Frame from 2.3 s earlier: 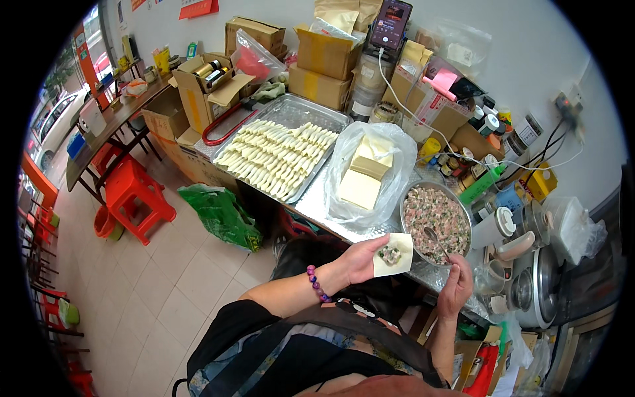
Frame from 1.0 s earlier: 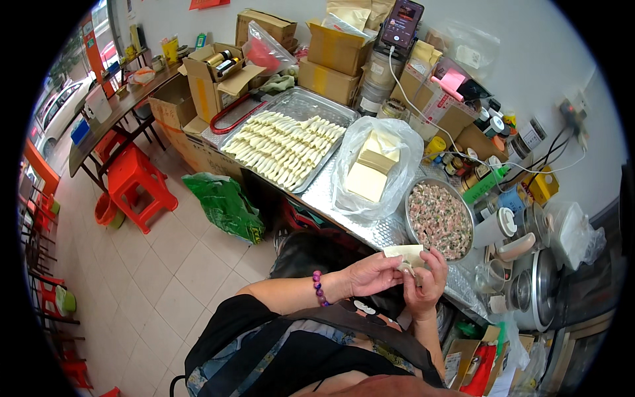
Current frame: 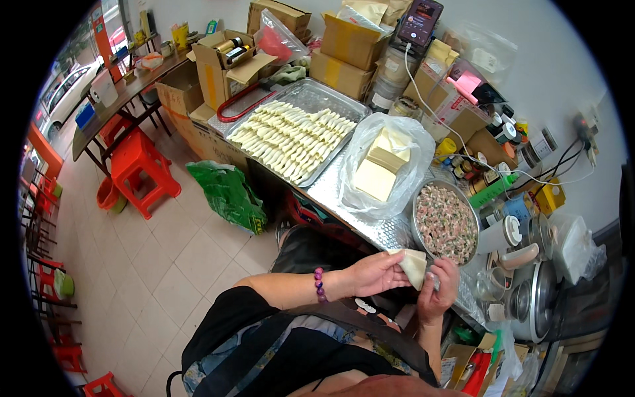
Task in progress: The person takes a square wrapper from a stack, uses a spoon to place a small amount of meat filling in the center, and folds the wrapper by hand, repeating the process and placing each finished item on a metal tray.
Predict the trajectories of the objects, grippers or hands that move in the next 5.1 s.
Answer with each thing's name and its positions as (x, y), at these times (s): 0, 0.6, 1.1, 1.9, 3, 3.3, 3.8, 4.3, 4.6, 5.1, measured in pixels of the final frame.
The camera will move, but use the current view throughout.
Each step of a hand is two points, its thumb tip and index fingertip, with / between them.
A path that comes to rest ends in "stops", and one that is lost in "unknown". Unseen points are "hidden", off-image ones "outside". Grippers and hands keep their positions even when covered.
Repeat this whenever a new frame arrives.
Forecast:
metal spoon: (426, 249) (426, 249) (426, 249) (426, 249) (426, 249) (426, 249) (426, 249) (426, 249) (426, 249) (437, 260)
square wonton wrapper: (413, 267) (339, 178) (313, 117) hidden hidden hidden hidden hidden hidden hidden
square wonton wrapper: hidden hidden hidden hidden hidden hidden hidden (382, 181) (357, 153) (389, 254)
left hand: (402, 252)/(418, 257) (332, 175)/(344, 169) (313, 108)/(318, 114) (314, 109)/(313, 111) (384, 175)/(382, 170) (374, 193)/(379, 180) (378, 191)/(379, 182) (379, 171)/(375, 170) (342, 138)/(357, 137) (391, 245)/(397, 241)
right hand: (431, 272)/(436, 267) (466, 273)/(463, 272) (461, 271)/(462, 269) (458, 272)/(459, 274) (457, 268)/(458, 271) (455, 265)/(455, 269) (454, 265)/(454, 268) (454, 267)/(453, 269) (454, 283)/(455, 282) (438, 265)/(444, 257)

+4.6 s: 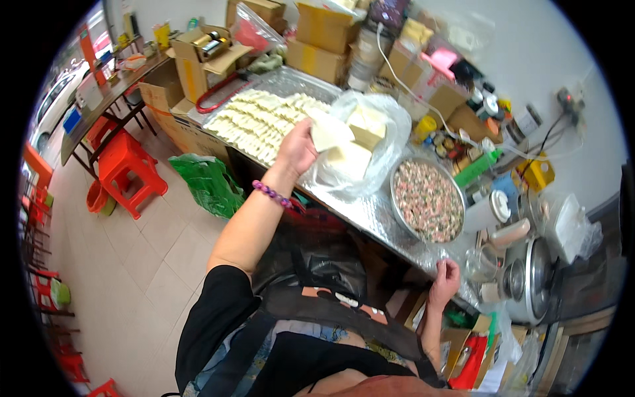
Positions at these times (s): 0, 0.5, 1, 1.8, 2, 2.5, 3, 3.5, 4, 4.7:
metal spoon: (423, 244) (419, 236) (425, 207) (416, 234) (412, 231) (394, 232) (411, 228) (414, 227) (419, 224) (419, 224)
square wonton wrapper: (328, 131) (367, 232) (382, 234) (390, 236) (389, 235) (378, 220) (383, 232) (386, 231) (385, 239) (385, 240)
left hand: (312, 117)/(327, 115) (369, 222)/(375, 218) (371, 213)/(386, 218) (380, 215)/(395, 219) (379, 213)/(395, 216) (363, 200)/(385, 203) (374, 211)/(392, 215) (371, 208)/(397, 214) (376, 218)/(398, 222) (383, 237)/(398, 235)
right hand: (441, 261)/(443, 260) (420, 241)/(426, 232) (438, 224)/(437, 217) (434, 251)/(428, 246) (426, 254)/(423, 246) (401, 268)/(403, 254) (423, 254)/(423, 244) (420, 244)/(425, 232) (388, 256)/(386, 246) (395, 246)/(403, 248)

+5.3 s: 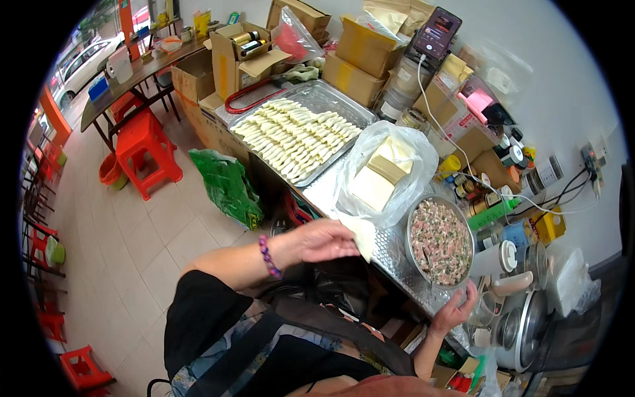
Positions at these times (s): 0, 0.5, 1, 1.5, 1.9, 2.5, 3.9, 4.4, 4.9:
square wonton wrapper: (361, 236) (312, 105) hidden hidden hidden hidden hidden hidden hidden
square wonton wrapper: hidden hidden hidden hidden hidden (379, 188) (386, 275) (387, 280) (387, 261)
left hand: (354, 230)/(368, 230) (314, 104)/(317, 107) (315, 111)/(315, 111) (329, 111)/(329, 110) (378, 173)/(383, 166) (372, 202)/(371, 198) (389, 257)/(400, 265) (390, 260)/(402, 270) (381, 240)/(397, 248)
right hand: (459, 291)/(467, 284) (451, 291)/(453, 289) (449, 289)/(450, 290) (449, 288)/(450, 290) (450, 287)/(449, 287) (447, 286)/(447, 286) (436, 274)/(437, 269) (426, 273)/(427, 268) (433, 282)/(431, 277)

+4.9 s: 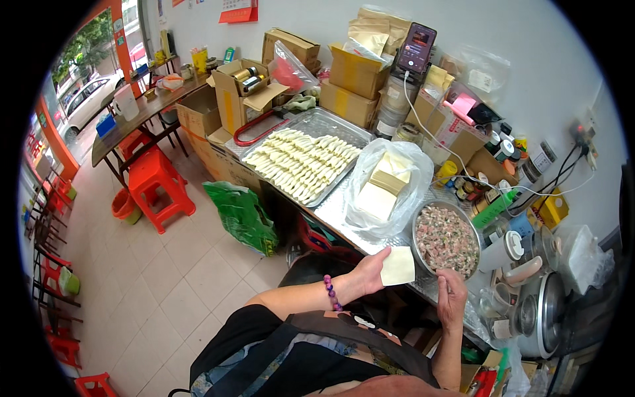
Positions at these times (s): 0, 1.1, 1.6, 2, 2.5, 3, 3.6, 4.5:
metal spoon: (435, 268) (430, 254) (435, 259) (428, 254) (434, 270) (424, 283) (430, 271) (414, 275)
square wonton wrapper: (398, 266) (400, 267) (407, 272) (409, 274) (412, 276) (405, 264) stops
left hand: (390, 248)/(406, 253) (391, 248)/(406, 252) (398, 251)/(414, 256) (400, 254)/(415, 257) (406, 256)/(421, 260) (394, 245)/(411, 248) (400, 249)/(416, 251) (398, 243)/(420, 248)
right hand: (442, 277)/(440, 273) (446, 272)/(442, 268) (454, 276)/(449, 271) (446, 269)/(442, 266) (451, 290)/(446, 285) (433, 304)/(437, 294) (436, 292)/(436, 286) (449, 292)/(439, 289)

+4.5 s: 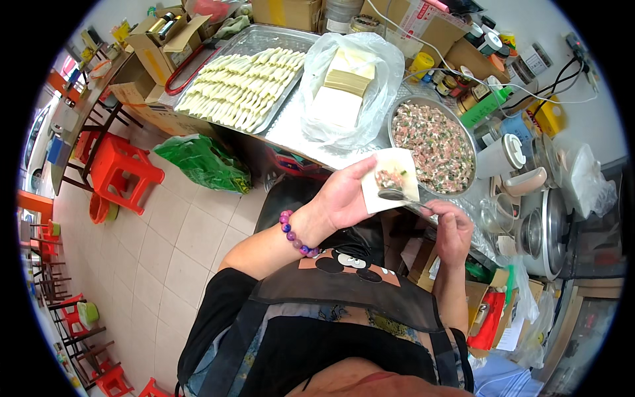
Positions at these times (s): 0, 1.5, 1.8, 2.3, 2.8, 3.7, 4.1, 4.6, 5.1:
metal spoon: (400, 198) (427, 186) (429, 175) stops
square wonton wrapper: (391, 180) (394, 179) (405, 181) (399, 192) (397, 193) (251, 44) hidden hidden hidden
left hand: (374, 156)/(403, 159) (384, 155)/(407, 161) (392, 159)/(417, 163) (389, 173)/(414, 174) (395, 189)/(413, 186) (254, 41)/(256, 44) (251, 55)/(251, 56) (297, 47)/(298, 37) (431, 229)/(465, 218)
right hand: (448, 213)/(434, 209) (442, 196)/(442, 189) (435, 196)/(438, 188) (401, 211)/(402, 205) (408, 196)/(416, 197) (473, 204)/(472, 198) (472, 211)/(470, 205) (480, 195)/(479, 193) (431, 143)/(438, 139)

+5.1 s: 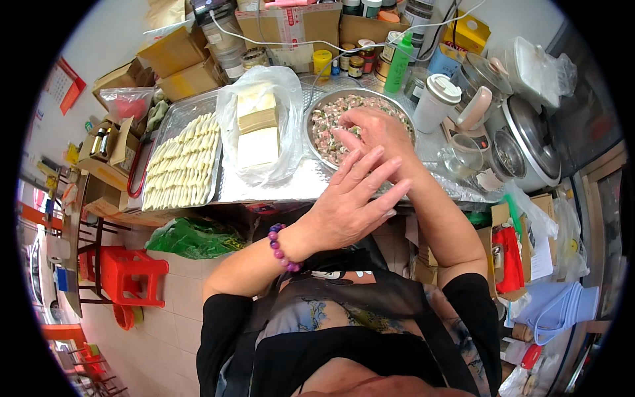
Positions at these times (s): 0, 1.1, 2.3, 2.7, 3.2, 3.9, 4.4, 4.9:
metal spoon: (361, 163) (361, 163) (360, 162) (367, 169) (364, 167) (371, 140) hidden hidden
square wonton wrapper: hidden hidden hidden hidden (270, 144) (234, 122) (327, 183) (336, 194)
left hand: (382, 212)/(404, 186) (338, 140)/(349, 131) (317, 127)/(337, 130) (287, 142)/(275, 149) (271, 158)/(266, 150) (216, 116)/(226, 106) (319, 170)/(328, 163) (320, 175)/(336, 176)
right hand: (342, 135)/(349, 127) (362, 116)/(363, 113) (379, 187)/(374, 177) (388, 185)/(383, 177) (386, 182)/(381, 172) (384, 164)/(378, 149) (350, 158)/(345, 148) (352, 153)/(350, 147)

